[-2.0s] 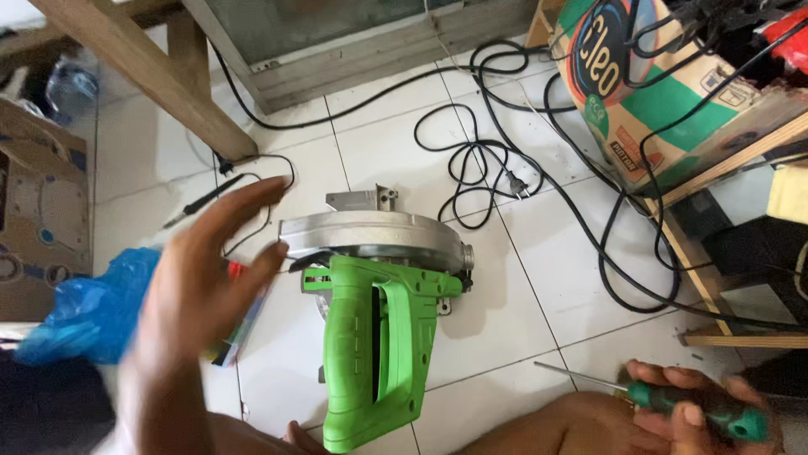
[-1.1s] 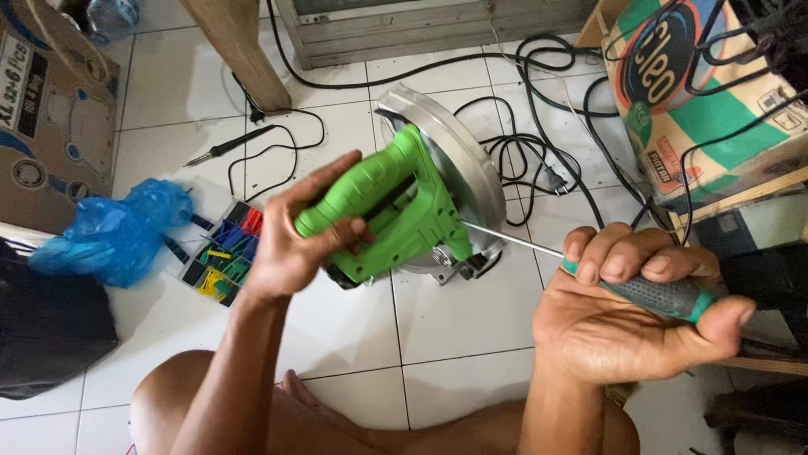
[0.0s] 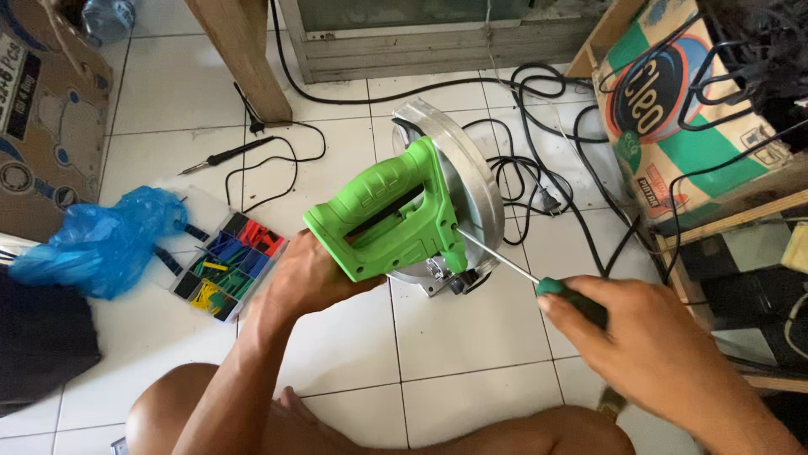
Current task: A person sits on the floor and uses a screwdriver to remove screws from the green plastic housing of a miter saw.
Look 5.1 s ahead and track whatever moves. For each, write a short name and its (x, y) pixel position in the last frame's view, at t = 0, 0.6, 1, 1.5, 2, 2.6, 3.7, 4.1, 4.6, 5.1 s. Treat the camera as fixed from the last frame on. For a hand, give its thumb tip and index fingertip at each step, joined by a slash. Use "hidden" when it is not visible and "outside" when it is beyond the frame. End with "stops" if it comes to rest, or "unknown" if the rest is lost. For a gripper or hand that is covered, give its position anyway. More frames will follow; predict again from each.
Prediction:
screwdriver with green and gray handle: (550, 289) (559, 276) (526, 293) (553, 280) (547, 281) (538, 290) (547, 295) stops
left hand: (380, 279)/(375, 235) (379, 274)/(338, 218) (504, 289)/(546, 291) (533, 272)/(560, 278) (546, 304)/(559, 262) (554, 302)/(556, 272) (545, 299)/(551, 279) (538, 296)/(542, 277) (536, 312)/(533, 267) (524, 295)/(521, 269)
right hand: (546, 313)/(556, 314) (543, 283)/(601, 309) (527, 315)/(546, 298) (604, 335)/(615, 292) (602, 349)/(612, 293) (558, 368)/(541, 326) (603, 360)/(561, 352) (557, 365)/(558, 339) (589, 349)/(613, 301) (572, 350)/(620, 313)

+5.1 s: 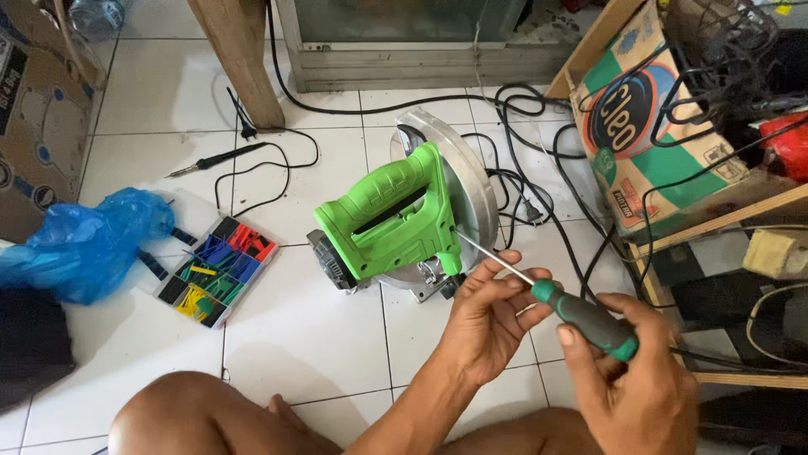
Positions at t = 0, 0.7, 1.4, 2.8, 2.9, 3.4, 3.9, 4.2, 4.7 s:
screwdriver with green and gray handle: (544, 291) (555, 290) (535, 301) (526, 307) (526, 307) (530, 304) (530, 307) (526, 302) (522, 302)
left hand: (523, 291)/(519, 267) (509, 272)/(517, 252) (481, 268)/(490, 259) (478, 268)/(480, 254) (477, 269)/(479, 255) (466, 270)/(469, 265) (336, 247)/(339, 234) (344, 245)/(341, 233) (303, 275)/(315, 250)
right hand: (569, 340)/(611, 305) (591, 325)/(583, 314) (564, 339)/(563, 318) (533, 341)/(545, 319) (528, 344)/(542, 309) (545, 324)/(538, 314) (528, 335)/(541, 313) (524, 333)/(534, 293) (501, 330)/(527, 283)

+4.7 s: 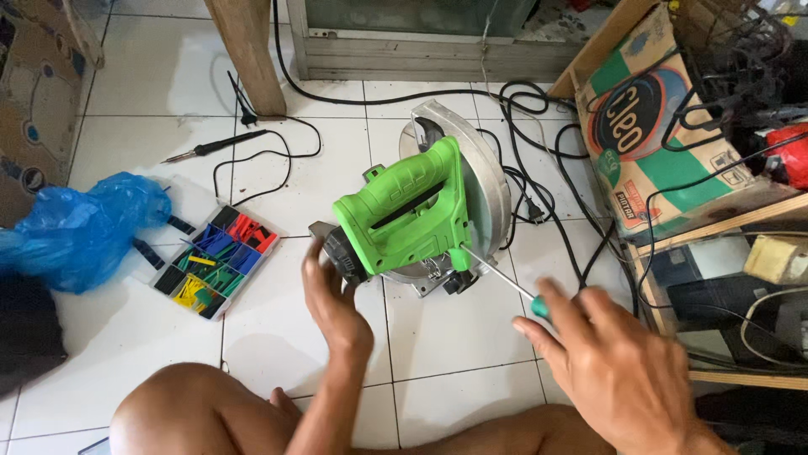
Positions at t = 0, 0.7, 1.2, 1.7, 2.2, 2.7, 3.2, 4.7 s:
screwdriver with green and gray handle: (539, 306) (536, 308) (545, 304) (551, 298) (549, 303) (548, 306) (558, 318) (554, 301)
left hand: (312, 271)/(322, 246) (528, 299)/(525, 314) (534, 297)/(553, 291) (553, 308)/(565, 295) (544, 314)/(550, 280) (542, 326)/(547, 270) (546, 312)/(555, 297) (519, 273)/(522, 276)
right hand: (517, 334)/(544, 287) (546, 337)/(538, 327) (606, 382)/(570, 331) (577, 355)/(582, 338) (560, 386)/(607, 334) (595, 353)/(603, 322) (573, 371)/(579, 346) (603, 353)/(593, 331)

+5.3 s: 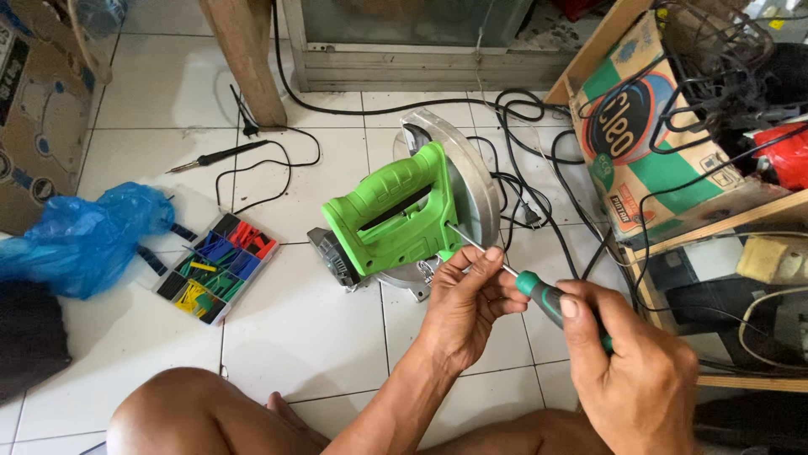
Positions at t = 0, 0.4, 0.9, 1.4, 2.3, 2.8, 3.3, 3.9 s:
screwdriver with green and gray handle: (528, 283) (527, 287) (523, 288) (526, 284) (532, 283) (570, 293) (557, 282) (555, 283)
left hand: (498, 259)/(492, 274) (500, 263)/(494, 269) (494, 263)/(494, 271) (496, 259)/(495, 269) (417, 289)/(417, 278) (314, 278)/(300, 271) (342, 276)/(315, 251) (349, 274)/(324, 245)
right hand: (577, 309)/(568, 290) (559, 327)/(560, 293) (547, 330)/(543, 299) (555, 325)/(552, 293) (543, 332)/(565, 304) (588, 341)/(603, 321) (576, 325)/(586, 303) (572, 329)/(585, 307)

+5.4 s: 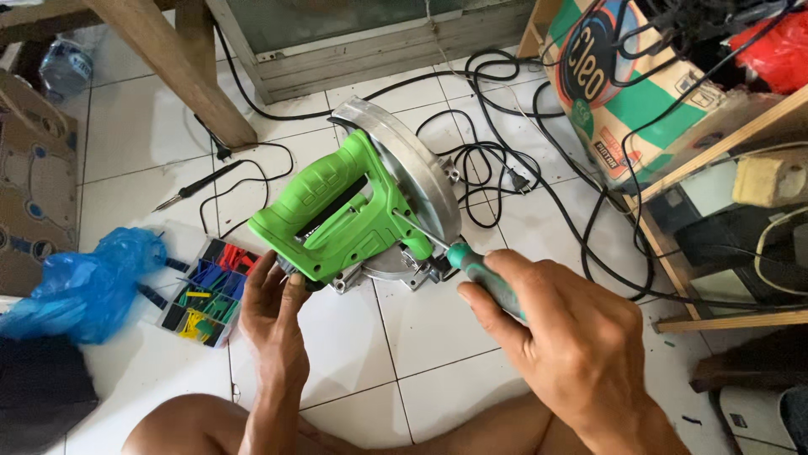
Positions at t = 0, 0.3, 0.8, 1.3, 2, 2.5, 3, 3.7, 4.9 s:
screwdriver with green and gray handle: (460, 255) (461, 266) (455, 263) (468, 254) (469, 253) (447, 262) (484, 263) (466, 256) (464, 262)
left hand: (297, 284)/(273, 257) (296, 287)/(274, 260) (296, 286)/(275, 259) (297, 271)/(285, 246) (289, 289)/(278, 270) (423, 277)/(465, 263) (479, 262)/(487, 242) (482, 276)/(495, 244) (486, 295)/(483, 230)
right hand: (469, 290)/(492, 268) (473, 303)/(483, 275) (470, 307)/(474, 274) (469, 285)/(481, 277) (467, 296)/(488, 228) (467, 271)/(470, 271) (503, 312)/(498, 237) (522, 319)/(543, 253) (514, 302)/(518, 271)

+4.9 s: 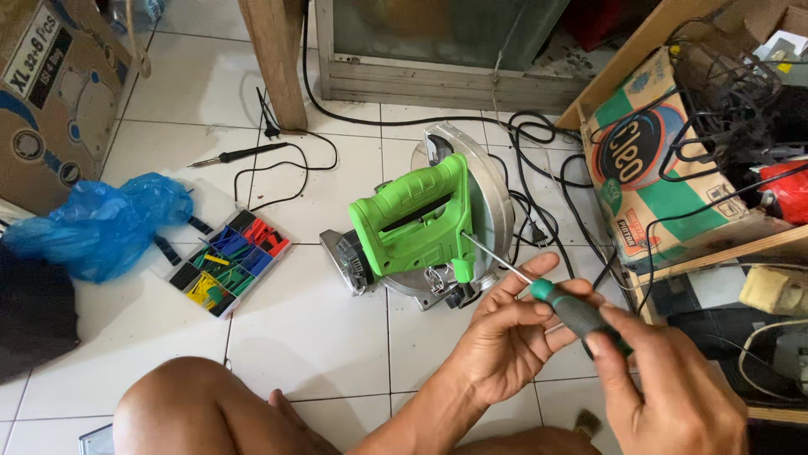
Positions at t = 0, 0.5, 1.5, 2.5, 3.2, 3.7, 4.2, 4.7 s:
left hand: (551, 323)/(556, 266) (550, 323)/(554, 266) (550, 298)/(562, 286) (552, 299)/(560, 290) (550, 319)/(552, 271) (546, 296)/(561, 278) (545, 304)/(548, 280) (537, 302)/(537, 267)
right hand: (599, 333)/(605, 308) (592, 337)/(602, 310) (593, 365)/(562, 343) (557, 368)/(542, 336) (591, 342)/(616, 314) (597, 344)/(559, 346) (544, 366)/(569, 332) (557, 357)/(616, 299)

